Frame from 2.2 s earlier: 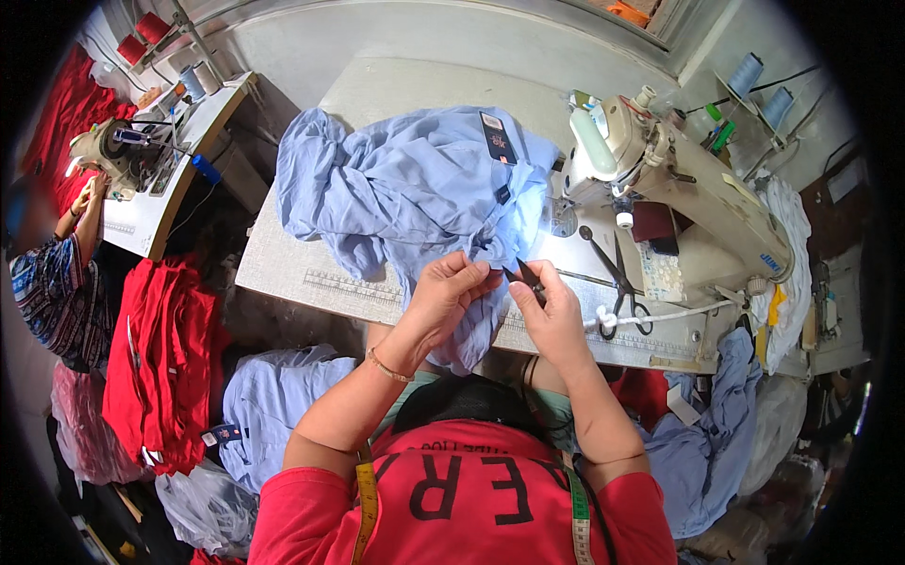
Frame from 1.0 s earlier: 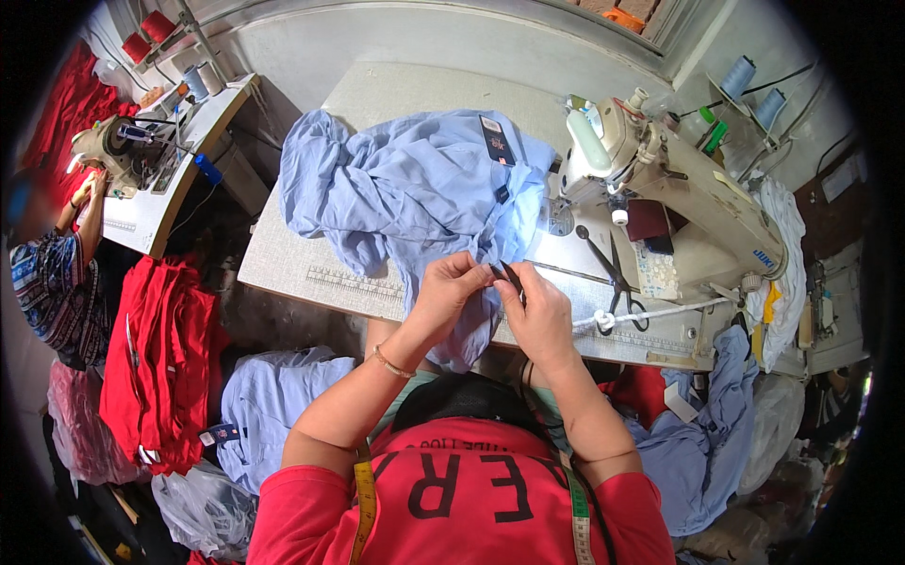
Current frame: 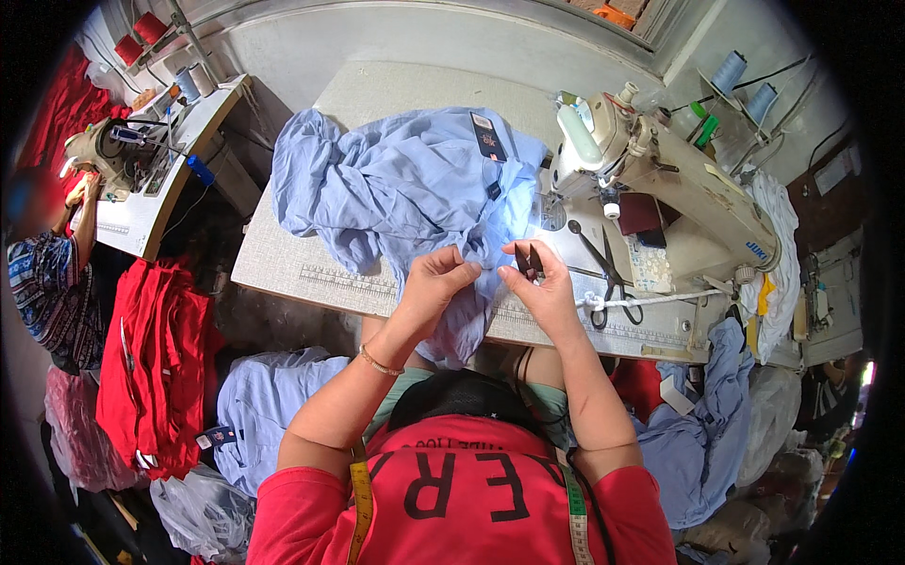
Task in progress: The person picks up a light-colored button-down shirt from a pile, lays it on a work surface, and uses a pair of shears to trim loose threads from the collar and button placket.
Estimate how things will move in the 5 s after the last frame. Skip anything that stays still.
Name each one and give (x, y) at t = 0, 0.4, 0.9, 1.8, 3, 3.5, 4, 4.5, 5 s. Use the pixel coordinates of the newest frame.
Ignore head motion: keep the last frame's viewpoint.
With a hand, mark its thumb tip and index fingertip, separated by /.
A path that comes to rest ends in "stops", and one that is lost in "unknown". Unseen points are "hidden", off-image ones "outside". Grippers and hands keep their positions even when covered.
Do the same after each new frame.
small black thread snips: (529, 263) (514, 263) (502, 264) (517, 248) (534, 235) (512, 262) (511, 262) (536, 253) (544, 245)
left hand: (476, 269)/(477, 270) (471, 268)/(468, 271) (468, 265)/(463, 270) (433, 245)/(430, 252) (476, 233)/(482, 243) (479, 235)/(486, 240) (477, 237)/(482, 247) stops
right hand: (502, 270)/(507, 253) (498, 259)/(502, 249) (489, 263)/(491, 256) (516, 251)/(519, 237) (522, 240)/(510, 230) (492, 270)/(494, 256) (492, 269)/(493, 256) (507, 251)/(514, 233) (522, 237)/(525, 236)

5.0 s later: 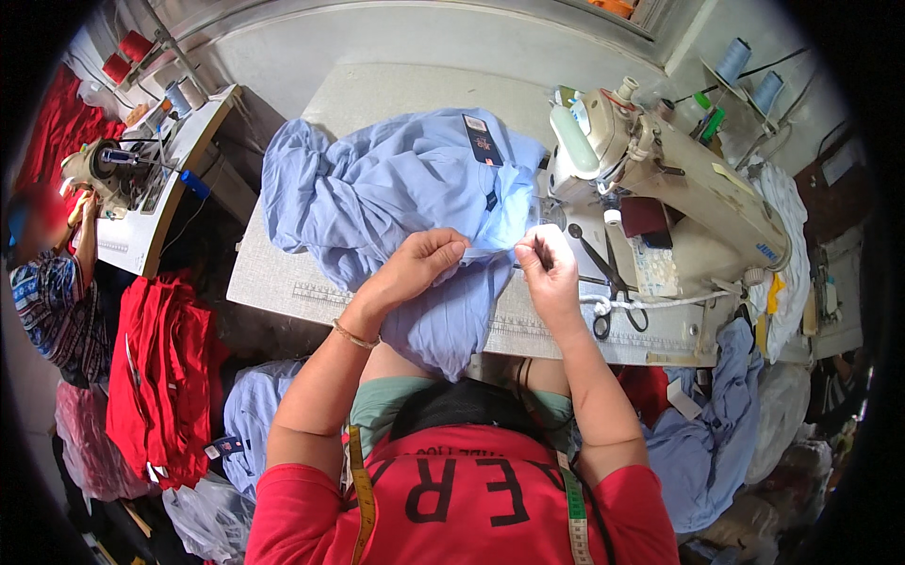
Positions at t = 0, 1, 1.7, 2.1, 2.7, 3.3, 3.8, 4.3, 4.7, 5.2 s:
small black thread snips: (542, 254) (516, 261) (529, 263) (507, 286) (508, 283) (521, 284) (509, 289) (511, 272) (536, 257) (509, 261)
left hand: (466, 249)/(472, 254) (465, 261)/(462, 249) (472, 266)/(482, 269) (475, 275)/(483, 275) (475, 273)/(482, 279) (478, 277)/(484, 277) (476, 274)/(476, 285) (478, 274)/(482, 287) (454, 265)/(463, 274) (476, 256)/(472, 240)
right hand: (518, 246)/(521, 245) (495, 267)/(495, 252) (518, 268)/(516, 232) (500, 296)/(492, 280) (501, 293)/(496, 279) (502, 278)/(501, 266) (499, 283)/(498, 272) (489, 291)/(489, 276) (513, 265)/(517, 246) (493, 265)/(494, 252)

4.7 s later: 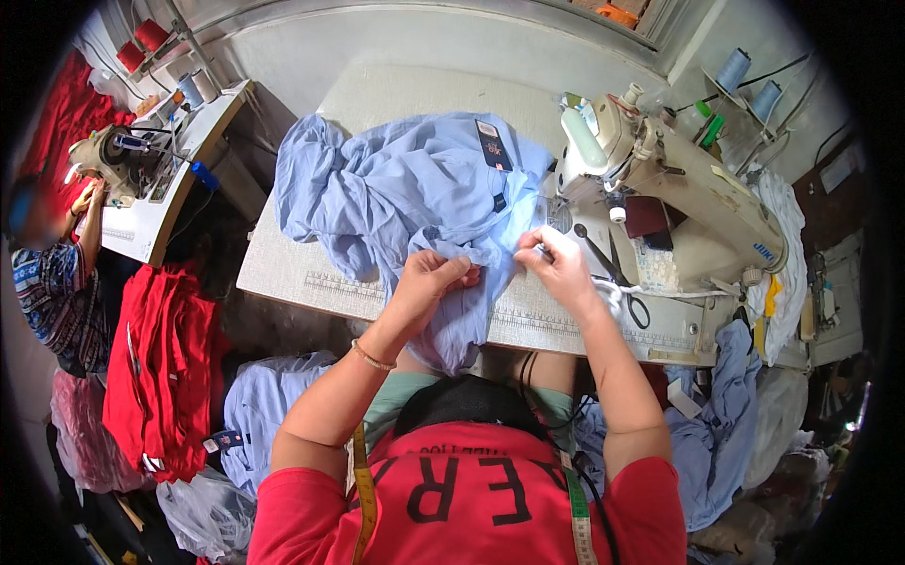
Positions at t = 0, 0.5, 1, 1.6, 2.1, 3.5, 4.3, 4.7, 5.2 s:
small black thread snips: (543, 253) (517, 256) (532, 241) (514, 266) (513, 266) (513, 266) (511, 266) (511, 267) (515, 255)
left hand: (464, 257)/(473, 267) (486, 249)/(483, 234) (485, 242)/(491, 253) (483, 244)/(490, 247) (483, 245)/(492, 247) (481, 243)/(490, 249) stops
right hand: (520, 260)/(525, 241) (502, 259)/(503, 247) (522, 246)/(519, 221) (503, 272)/(506, 265) (501, 271)/(502, 264) (501, 267)/(506, 258) (500, 269)/(504, 261) (501, 267)/(503, 260) (496, 261)/(501, 247)

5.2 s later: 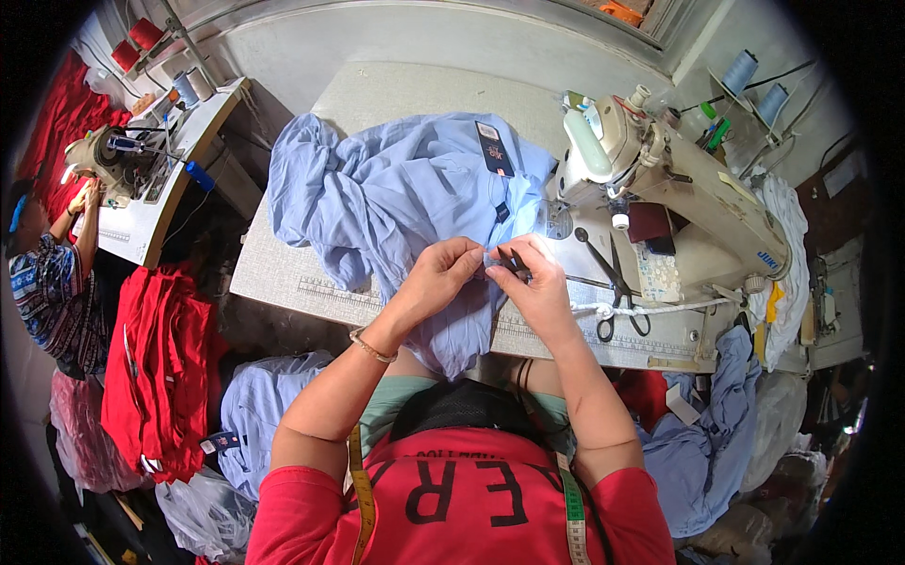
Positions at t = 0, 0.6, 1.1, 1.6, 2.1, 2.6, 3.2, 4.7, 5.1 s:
small black thread snips: (515, 263) (541, 252) (516, 259) (519, 267) (522, 276) (532, 253) (519, 283) stops
left hand: (480, 254)/(486, 261) (479, 253)/(482, 262) (483, 256)/(482, 265) (479, 255)/(480, 266) (483, 259)/(483, 264) (476, 256)/(474, 268) (491, 293)/(493, 297) (485, 271)/(490, 280) (485, 269)/(491, 279)
right hand: (496, 269)/(501, 254) (517, 253)/(524, 255) (512, 250)/(515, 244) (483, 287)/(500, 258) (507, 273)/(508, 267) (530, 255)/(532, 246) (502, 273)/(500, 261) (504, 292)/(505, 288) (504, 290)/(505, 289)

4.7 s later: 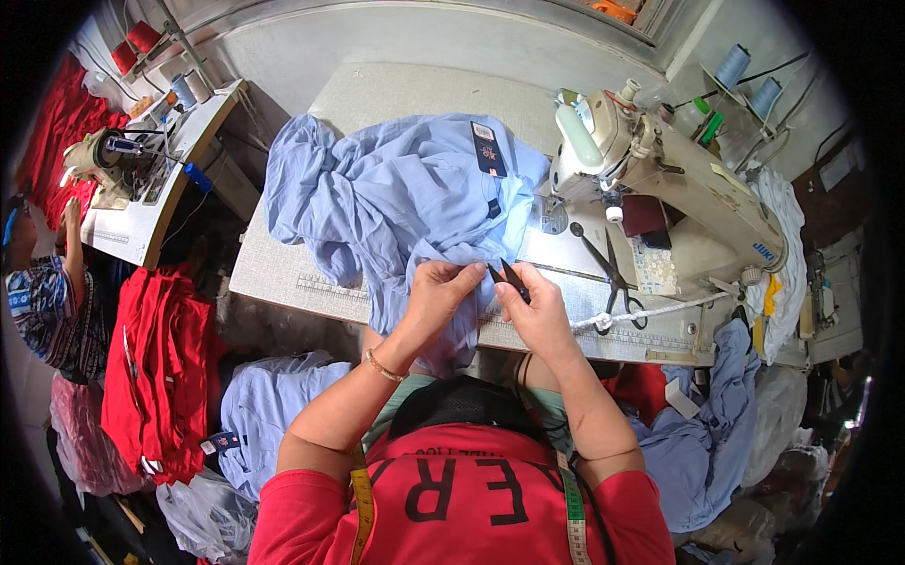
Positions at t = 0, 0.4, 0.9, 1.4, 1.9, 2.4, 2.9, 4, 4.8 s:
small black thread snips: (512, 280) (512, 278) (525, 274) (538, 264) (509, 274) (520, 270) (531, 267) (513, 280) (510, 271)
right hand: (499, 286)/(500, 283) (499, 284)/(500, 283) (506, 270)/(507, 258) (517, 264)/(524, 261) (503, 274)/(507, 261) stops

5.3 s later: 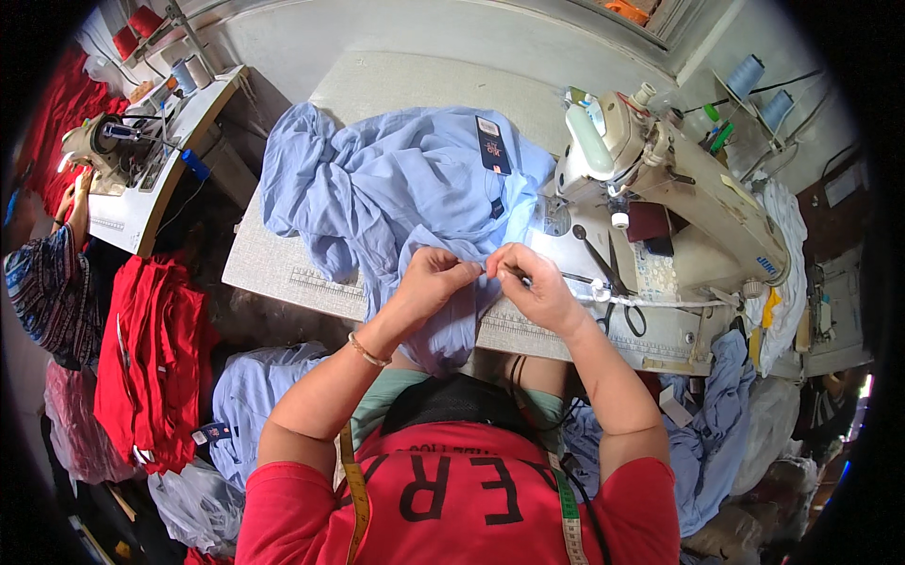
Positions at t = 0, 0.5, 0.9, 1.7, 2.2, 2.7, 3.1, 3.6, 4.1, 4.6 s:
small black thread snips: (518, 274) (537, 263) (527, 248) (528, 256) (519, 257) stops
left hand: (472, 267)/(473, 282) (467, 260)/(474, 269) (489, 246)/(479, 234) (491, 239)/(495, 247) stops
right hand: (500, 279)/(496, 273) (512, 270)/(521, 252) (499, 252)/(496, 248) (519, 264)/(513, 248) (511, 266)/(506, 252) (508, 267)/(504, 253) stops

